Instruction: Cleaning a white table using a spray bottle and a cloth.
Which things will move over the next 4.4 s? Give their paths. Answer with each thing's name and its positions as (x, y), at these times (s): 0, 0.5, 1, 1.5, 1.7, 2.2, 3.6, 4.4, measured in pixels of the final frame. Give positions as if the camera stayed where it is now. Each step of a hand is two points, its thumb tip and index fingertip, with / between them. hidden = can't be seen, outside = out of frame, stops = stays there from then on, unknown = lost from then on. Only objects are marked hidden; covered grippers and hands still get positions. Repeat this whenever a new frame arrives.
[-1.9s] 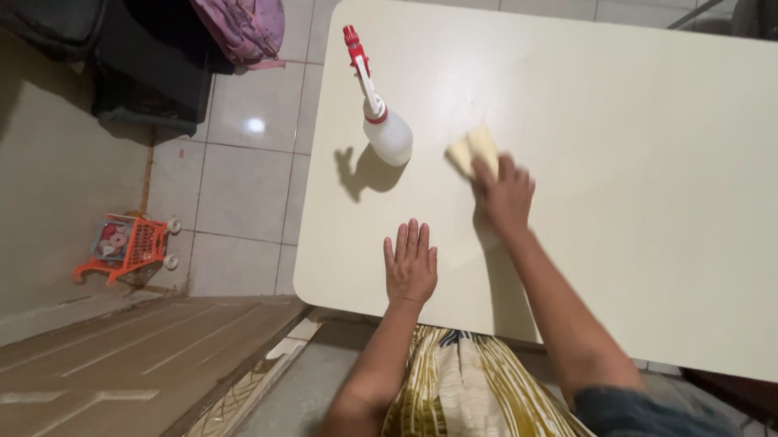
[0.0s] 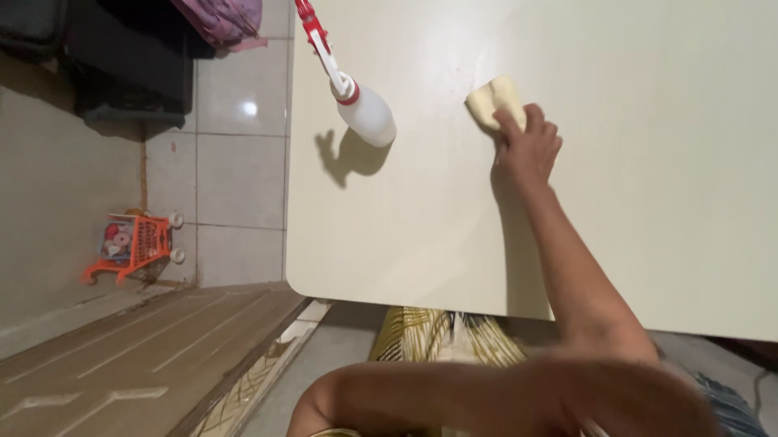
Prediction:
folded pale yellow cloth: (497, 104) (484, 229) (499, 125) (493, 197) (512, 95) (489, 242) (505, 265) (506, 174)
right hand: (500, 143)/(494, 123) (491, 254)/(485, 236) (504, 161)/(502, 134) (503, 221)/(497, 201) (521, 129)/(514, 108) (500, 267)/(494, 248) (503, 289)/(500, 269) (510, 207)/(505, 187)

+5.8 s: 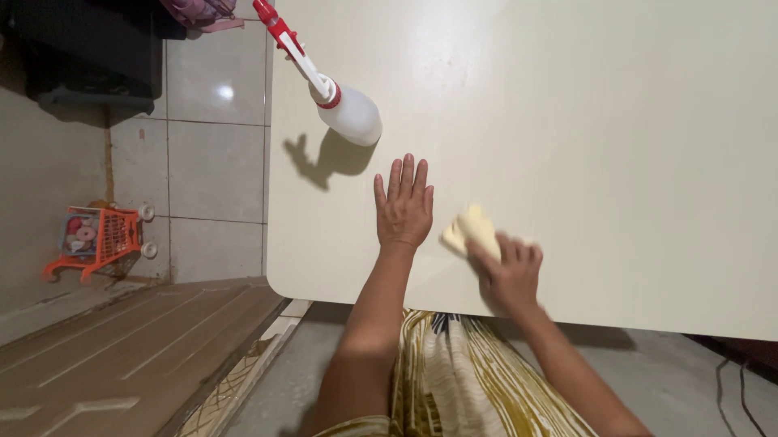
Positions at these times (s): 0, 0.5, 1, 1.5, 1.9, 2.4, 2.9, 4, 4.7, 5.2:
folded pale yellow cloth: (472, 234) (493, 107) (488, 242) (522, 94) (492, 257) (526, 83) (476, 269) (477, 260) (483, 117) (471, 189)
right hand: (477, 260)/(470, 242) (488, 145)/(482, 126) (494, 265)/(487, 249) (514, 129)/(512, 109) (496, 281)/(489, 264) (523, 114)/(521, 96) (482, 291)/(474, 275) (483, 290)/(474, 272) (487, 152)/(477, 128) (470, 217)/(465, 195)

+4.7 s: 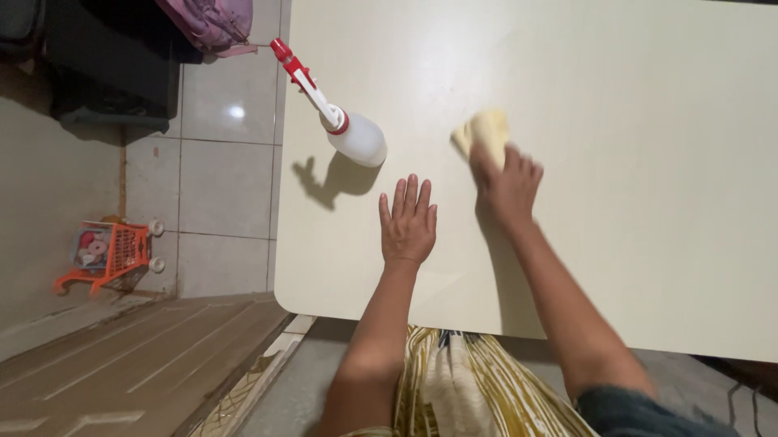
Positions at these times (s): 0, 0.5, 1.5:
folded pale yellow cloth: (484, 136) (472, 205) (471, 267)
right hand: (488, 170)/(477, 147) (471, 233)/(465, 211) (477, 292)/(467, 273)

